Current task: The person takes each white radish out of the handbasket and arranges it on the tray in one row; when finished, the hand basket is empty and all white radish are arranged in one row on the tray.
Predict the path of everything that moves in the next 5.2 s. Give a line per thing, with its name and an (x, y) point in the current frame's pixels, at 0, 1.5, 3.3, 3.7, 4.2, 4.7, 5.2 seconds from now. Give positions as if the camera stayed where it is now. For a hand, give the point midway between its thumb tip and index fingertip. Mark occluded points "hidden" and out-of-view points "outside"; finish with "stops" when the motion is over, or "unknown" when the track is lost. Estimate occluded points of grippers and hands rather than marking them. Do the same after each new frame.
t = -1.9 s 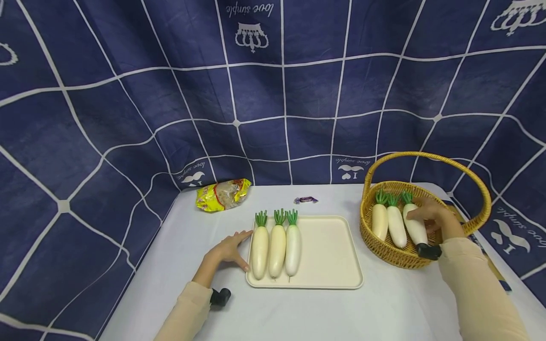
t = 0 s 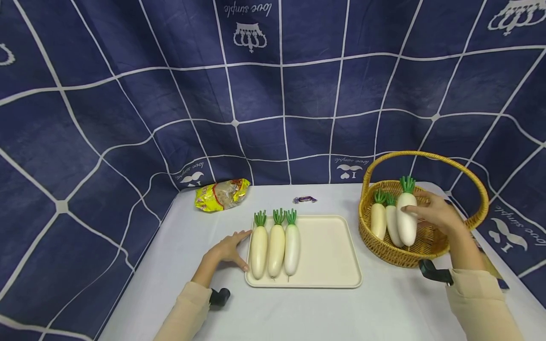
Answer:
white radish with green top: (407, 218) (384, 232) (342, 237) (333, 239) (322, 242) (316, 244) (311, 246)
right hand: (411, 203) (386, 216) (339, 221) (331, 225) (319, 228) (313, 230) (308, 233)

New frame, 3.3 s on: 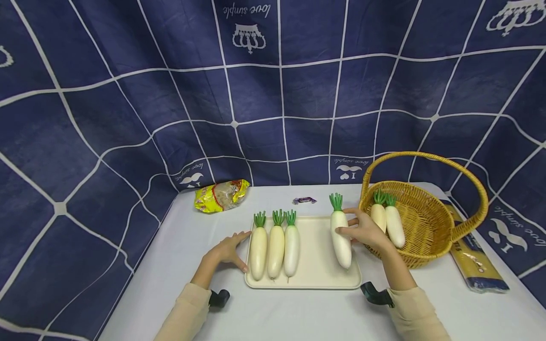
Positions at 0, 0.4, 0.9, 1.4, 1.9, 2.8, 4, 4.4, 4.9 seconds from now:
white radish with green top: (341, 238) (332, 240) (321, 243) (315, 245) (310, 247) (309, 250) stops
right hand: (339, 222) (330, 226) (318, 229) (313, 231) (307, 234) (306, 238) (327, 225) (356, 205) (380, 191)

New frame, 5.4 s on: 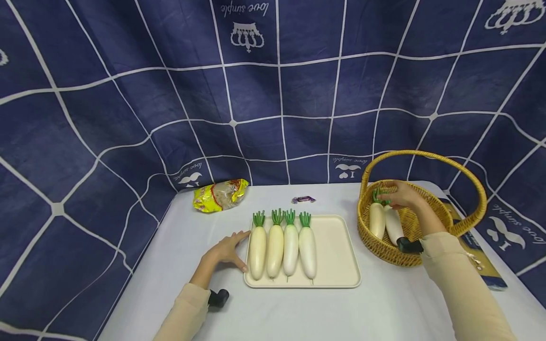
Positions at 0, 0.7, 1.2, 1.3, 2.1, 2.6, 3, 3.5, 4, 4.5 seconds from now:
white radish with green top: (394, 226) (394, 226) (394, 225) (394, 225) (395, 224) (396, 218) (396, 215) (394, 214) (394, 215) (392, 218)
right hand: (383, 192) (391, 205) (391, 210) (391, 210) (392, 210) (395, 204) (395, 199) stops

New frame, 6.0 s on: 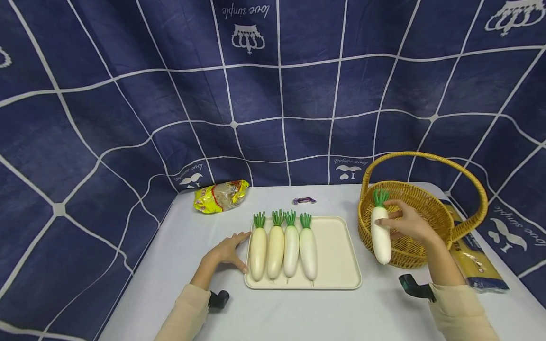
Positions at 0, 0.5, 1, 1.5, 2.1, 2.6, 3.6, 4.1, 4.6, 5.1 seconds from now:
white radish with green top: (381, 234) (372, 240) (361, 247) (347, 251) (333, 251) (328, 251) stops
right hand: (380, 214) (371, 219) (359, 226) (344, 231) (330, 233) (324, 234) (321, 233) (327, 230) (361, 205) (384, 199)

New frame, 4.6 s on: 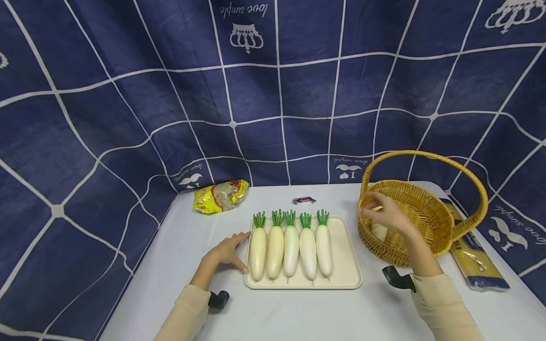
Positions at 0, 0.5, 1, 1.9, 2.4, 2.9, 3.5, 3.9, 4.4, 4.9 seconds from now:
cream-white radish with green top: (379, 226) (379, 226) (379, 226) (379, 226) (380, 224) (379, 224) (381, 223) (381, 222) (382, 216) (386, 212)
right hand: (360, 204) (384, 199) (391, 200) (384, 207) (381, 214) (378, 213) (378, 216) (378, 213) (381, 204) (387, 197)

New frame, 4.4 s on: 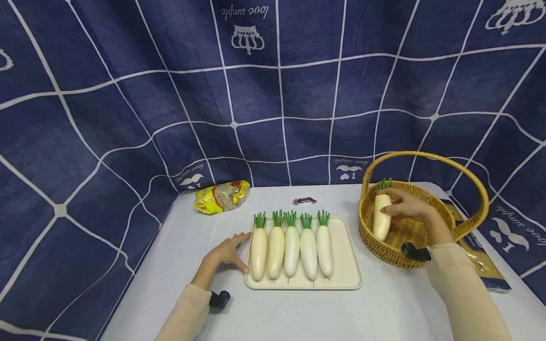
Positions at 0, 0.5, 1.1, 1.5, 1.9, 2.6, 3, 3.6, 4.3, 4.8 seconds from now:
cream-white radish with green top: (382, 216) (386, 212) (379, 221) (372, 225) (362, 231) (346, 245) (347, 251) (346, 256) stops
right hand: (382, 204) (387, 197) (378, 205) (371, 209) (359, 215) (339, 230) (340, 235) (340, 239) stops

